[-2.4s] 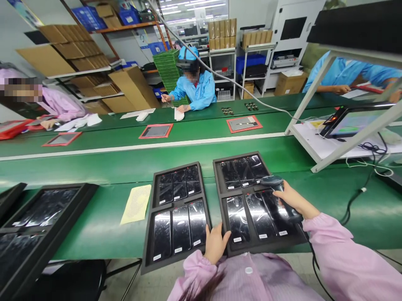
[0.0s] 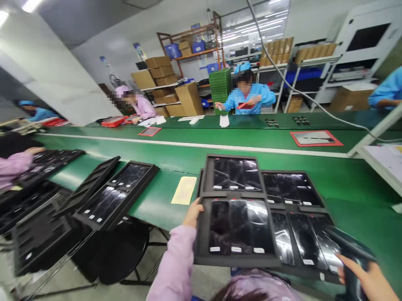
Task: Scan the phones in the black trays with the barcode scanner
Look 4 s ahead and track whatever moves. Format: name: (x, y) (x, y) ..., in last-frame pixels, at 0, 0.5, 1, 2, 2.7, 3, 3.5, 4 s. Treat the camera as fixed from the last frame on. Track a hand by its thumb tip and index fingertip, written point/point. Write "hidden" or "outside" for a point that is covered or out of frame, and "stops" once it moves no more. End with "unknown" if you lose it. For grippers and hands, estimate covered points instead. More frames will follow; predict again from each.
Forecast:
black handheld barcode scanner: (353, 258) (289, 214) (288, 212) (310, 212) (332, 213) (342, 223) outside outside
black tray of six phones: (236, 203) (217, 209) stops
left hand: (202, 212)/(208, 200) (193, 206)/(190, 198) (252, 257)/(254, 257) (252, 250)/(251, 259) (252, 245)/(250, 255) stops
right hand: (331, 254)/(342, 258) (283, 213)/(286, 206) (282, 213)/(284, 206) (301, 211)/(305, 206) (325, 214)/(324, 206) (333, 224)/(332, 214) outside/(370, 291) outside/(363, 293)

